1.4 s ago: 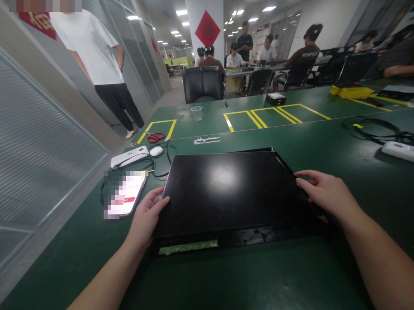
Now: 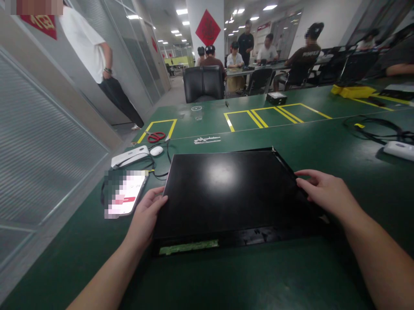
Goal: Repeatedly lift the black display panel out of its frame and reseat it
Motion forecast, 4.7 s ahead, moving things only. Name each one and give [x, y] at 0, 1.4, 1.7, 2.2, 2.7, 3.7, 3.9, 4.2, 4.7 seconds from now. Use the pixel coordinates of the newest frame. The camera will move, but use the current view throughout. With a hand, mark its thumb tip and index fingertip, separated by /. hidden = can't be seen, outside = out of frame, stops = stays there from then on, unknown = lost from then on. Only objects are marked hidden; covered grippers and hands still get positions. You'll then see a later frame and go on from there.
left hand: [170, 197]/[168, 189] [174, 202]/[174, 199] [175, 202]/[175, 199] [174, 203]/[175, 199] [175, 203]/[176, 199] [176, 236]/[189, 224] [175, 236]/[192, 229] stops

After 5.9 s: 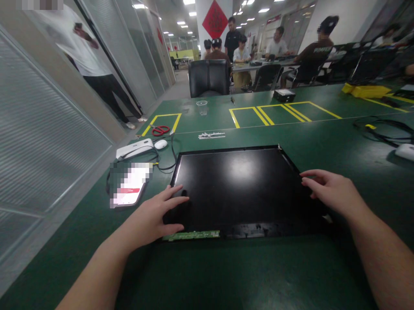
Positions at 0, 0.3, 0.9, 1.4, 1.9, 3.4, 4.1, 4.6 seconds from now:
left hand: [180, 225]/[188, 200] [179, 223]/[189, 201] [178, 223]/[189, 202] [181, 222]/[189, 202] [172, 195]/[167, 188] [180, 190]/[170, 180] [171, 201]/[179, 189] [189, 198]/[184, 187]

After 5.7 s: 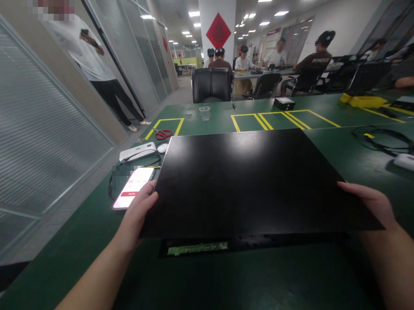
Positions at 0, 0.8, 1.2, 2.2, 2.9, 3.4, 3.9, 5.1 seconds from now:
black display panel: [245, 179] [319, 166] [350, 161] [331, 157] [254, 184] [222, 189] [221, 191] [233, 193]
left hand: [163, 189]/[169, 180] [187, 209]/[188, 191] [189, 215]/[191, 196] [183, 198]/[183, 186] [168, 186]/[173, 178] [156, 189]/[156, 174] [161, 188]/[158, 178] [177, 191]/[175, 182]

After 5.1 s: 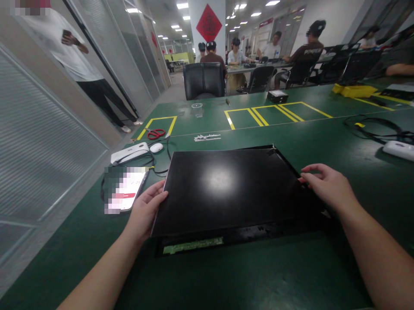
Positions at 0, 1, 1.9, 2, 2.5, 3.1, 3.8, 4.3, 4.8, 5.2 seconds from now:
left hand: [170, 191]/[168, 182] [177, 193]/[173, 184] [177, 195]/[172, 184] [177, 194]/[173, 184] [175, 193]/[171, 181] [174, 196]/[173, 186] [176, 199]/[175, 189] [177, 199]/[176, 189] stops

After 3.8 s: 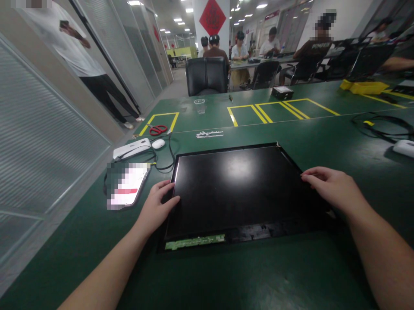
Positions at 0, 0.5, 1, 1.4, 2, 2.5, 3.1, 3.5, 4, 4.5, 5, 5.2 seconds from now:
left hand: [178, 195]/[177, 185] [179, 196]/[178, 186] [180, 196]/[179, 185] [181, 198]/[180, 184] [186, 232]/[199, 221] [181, 230]/[201, 232] [177, 234]/[198, 244] [178, 235]/[198, 246] [178, 236]/[197, 248] [179, 235]/[197, 248] [174, 200]/[183, 192] [169, 192]/[173, 188]

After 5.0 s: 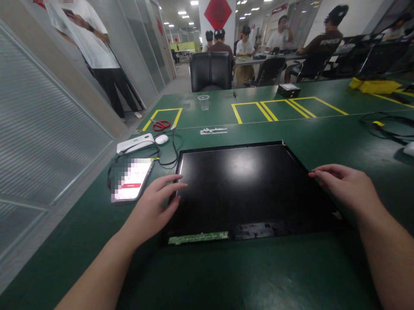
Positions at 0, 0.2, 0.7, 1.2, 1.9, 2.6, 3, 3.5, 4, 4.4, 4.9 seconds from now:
left hand: [178, 195]/[187, 188] [172, 188]/[176, 184] [175, 194]/[179, 189] [174, 194]/[181, 190] [173, 194]/[181, 190] [174, 194]/[179, 190] [174, 194]/[180, 190] [175, 193]/[180, 191] [175, 193]/[180, 191] [174, 191]/[173, 183] [173, 182]/[179, 174]
right hand: [316, 172]/[312, 174] [314, 174]/[312, 174] [308, 175]/[307, 176] [306, 176]/[304, 177] [308, 179]/[303, 173] [307, 182]/[300, 174] [314, 181]/[302, 174] [313, 181]/[302, 174] [313, 181]/[303, 175] [310, 178]/[304, 170] [309, 177]/[305, 171]

